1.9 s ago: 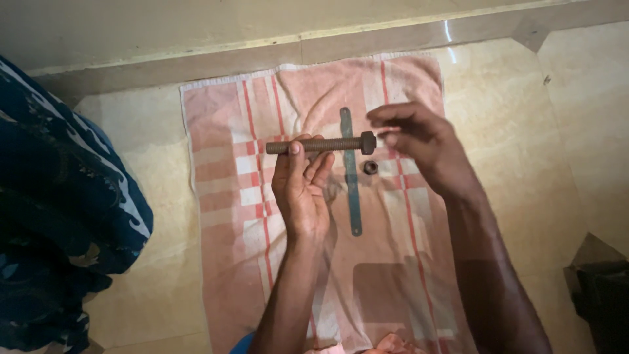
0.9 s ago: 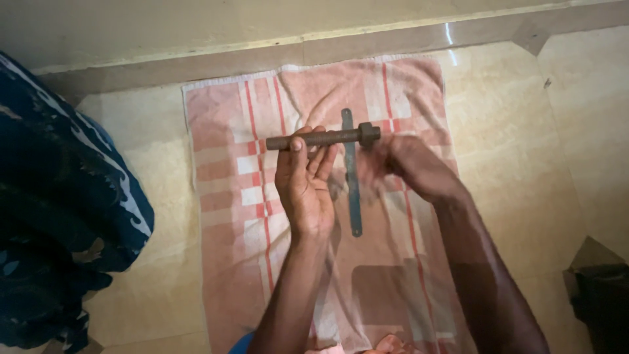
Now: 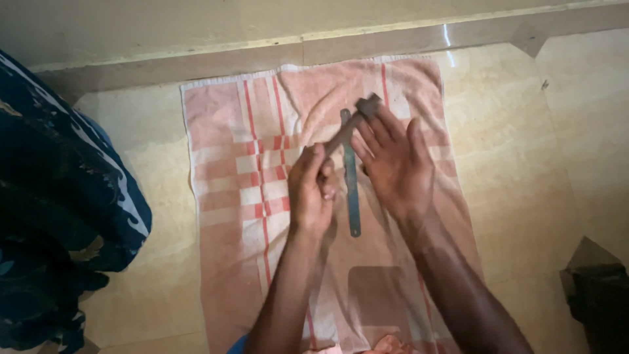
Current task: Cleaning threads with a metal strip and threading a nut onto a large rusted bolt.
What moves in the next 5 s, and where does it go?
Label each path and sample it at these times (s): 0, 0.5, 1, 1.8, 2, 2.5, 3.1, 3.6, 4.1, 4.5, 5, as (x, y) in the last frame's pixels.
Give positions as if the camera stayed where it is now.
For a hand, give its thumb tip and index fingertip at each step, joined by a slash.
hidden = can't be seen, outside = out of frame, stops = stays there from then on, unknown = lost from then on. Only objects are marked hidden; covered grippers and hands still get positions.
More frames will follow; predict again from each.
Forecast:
large rusted threaded bolt: (342, 135) (335, 126) (344, 128) (354, 142) (354, 142) (348, 128) (371, 136) (346, 126) (315, 101) (308, 103) (337, 115)
rusty hex nut: (366, 108) (350, 101) (360, 107) (376, 131) (375, 130) (362, 112) (384, 123) (350, 114) (316, 88) (309, 92) (340, 105)
left hand: (315, 148)/(323, 154) (307, 146)/(315, 152) (315, 149)/(328, 150) (318, 151)/(330, 150) (320, 150)/(330, 150) (317, 149)/(327, 147) (338, 155)/(349, 152) (325, 153)/(331, 140) (301, 136)/(309, 112) (297, 134)/(304, 113) (316, 143)/(324, 123)
right hand: (419, 120)/(374, 104) (426, 123)/(389, 117) (422, 114)/(392, 125) (422, 121)/(405, 150) (415, 133)/(405, 153) (430, 124)/(378, 119) (430, 105)/(373, 99) (410, 103)/(359, 94) (405, 88)/(368, 80) (393, 99)/(364, 105) (399, 81)/(345, 76)

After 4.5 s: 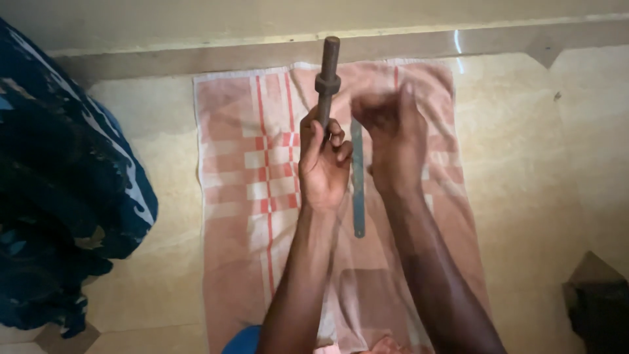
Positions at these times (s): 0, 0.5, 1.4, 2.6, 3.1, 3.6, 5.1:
large rusted threaded bolt: (325, 94) (354, 108) (362, 111) (357, 112) (353, 112) (350, 113) (345, 118)
rusty hex nut: (327, 84) (358, 98) (366, 106) (359, 111) (352, 111) (347, 116) (338, 125)
left hand: (312, 125)/(320, 105) (332, 134)/(340, 115) (338, 129)/(339, 124) (333, 128)/(335, 129) (327, 128)/(328, 127) (324, 130)/(327, 133) (316, 134)/(323, 133)
right hand: (412, 94)/(380, 100) (420, 77)/(365, 70) (435, 108)/(370, 95) (413, 96)/(360, 86) (412, 103)/(356, 91) (406, 100)/(352, 89) (385, 158)/(393, 147)

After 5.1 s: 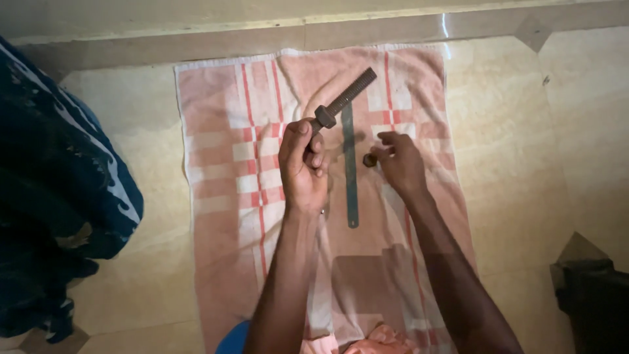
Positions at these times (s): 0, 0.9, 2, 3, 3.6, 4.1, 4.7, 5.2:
large rusted threaded bolt: (332, 109) (339, 127) (338, 128) (334, 127) (336, 128) (333, 129) stops
rusty hex nut: (324, 117) (328, 131) (328, 131) (324, 131) (326, 130) (323, 131) stops
rusty hex nut: (370, 160) (391, 104) (389, 111) (385, 110) (393, 117) (387, 116) (384, 121) (380, 120)
right hand: (376, 148)/(384, 136) (405, 115)/(393, 90) (422, 89)/(374, 80) (385, 119)/(386, 94) (402, 101)/(395, 117) (391, 114)/(392, 126) (388, 132)/(383, 112) (429, 93)/(391, 92)

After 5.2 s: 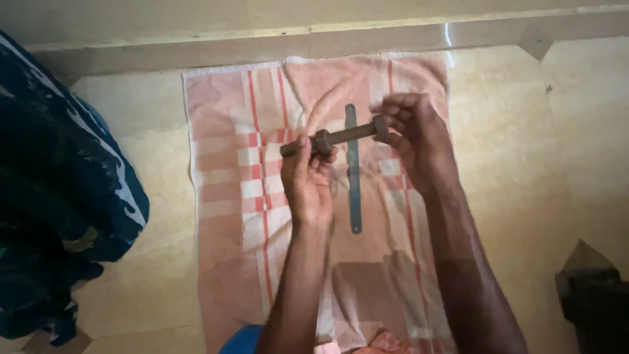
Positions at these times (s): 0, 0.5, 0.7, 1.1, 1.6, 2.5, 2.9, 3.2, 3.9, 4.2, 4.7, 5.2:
large rusted threaded bolt: (332, 139) (319, 130) (334, 138) (321, 136) (325, 136) (334, 140) (332, 140) (334, 140) (331, 138) (334, 140) stops
rusty hex nut: (323, 142) (310, 136) (325, 142) (312, 140) (316, 140) (326, 141) (325, 141) (326, 141) (324, 139) (327, 140) stops
rusty hex nut: (380, 127) (360, 108) (378, 122) (362, 116) (365, 120) (378, 135) (375, 136) (377, 138) (374, 134) (376, 137) stops
left hand: (302, 142)/(310, 139) (288, 140)/(295, 133) (303, 144)/(313, 141) (290, 143)/(299, 140) (294, 143)/(300, 137) (305, 136)/(312, 135) (305, 135)/(310, 134) (305, 135)/(311, 136) (303, 134)/(311, 136) (305, 134)/(311, 135) stops
right hand: (427, 100)/(391, 99) (421, 120)/(382, 102) (425, 100)/(377, 80) (379, 129)/(381, 94) (377, 125)/(376, 129) (389, 130)/(382, 118) (389, 124)/(378, 132) (389, 128)/(380, 141) (385, 145)/(379, 147) (376, 160)/(371, 133) (393, 129)/(379, 141) (386, 133)/(381, 138)

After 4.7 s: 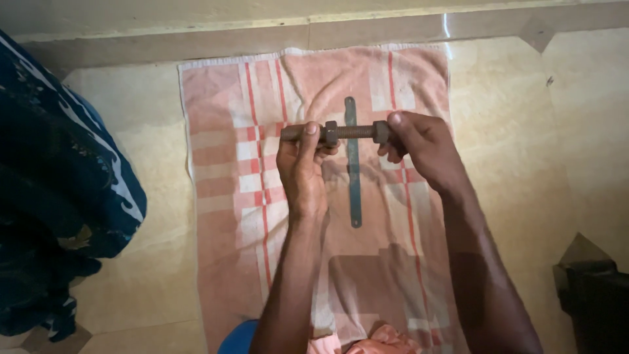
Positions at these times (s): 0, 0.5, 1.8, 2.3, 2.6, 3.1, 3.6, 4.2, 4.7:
right hand: (397, 122)/(382, 134) (390, 126)/(384, 131) (382, 122)/(370, 123) (374, 140)/(372, 116) (376, 132)/(371, 118) (374, 143)/(373, 120) (386, 128)/(378, 143) (383, 128)/(373, 139) (377, 147)/(376, 116)

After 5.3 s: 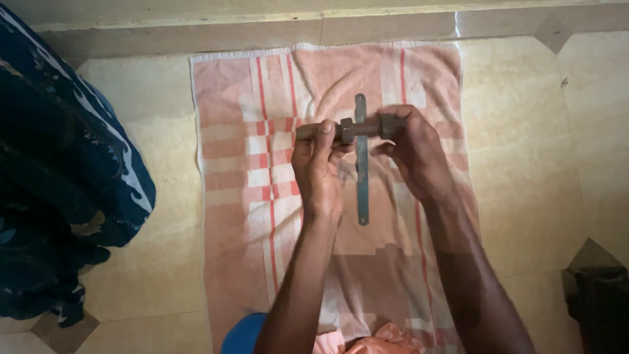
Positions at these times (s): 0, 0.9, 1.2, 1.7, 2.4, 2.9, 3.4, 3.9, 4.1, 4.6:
large rusted threaded bolt: (351, 129) (354, 128) (354, 127) (356, 130) (383, 117) (378, 123) (377, 123) (371, 122) stops
rusty hex nut: (347, 130) (345, 131) (346, 131) (346, 133) (375, 125) (375, 132) (375, 132) stops
rusty hex nut: (386, 126) (382, 120) (382, 118) (379, 119) (401, 97) (382, 99) (382, 97) (374, 97) stops
left hand: (325, 125)/(328, 127) (320, 130)/(326, 130) (323, 133)/(328, 130) (322, 134)/(328, 130) (342, 144)/(358, 132) (362, 151)/(379, 146) (366, 152)/(380, 141) (361, 150)/(376, 139) stops
right hand: (418, 119)/(384, 112) (380, 135)/(378, 109) (381, 135)/(383, 102) (380, 131)/(380, 111) (404, 101)/(398, 101) (400, 101)/(389, 91) (406, 93)/(373, 88) (396, 96)/(368, 94) (407, 91)/(367, 87) (396, 93)/(369, 82)

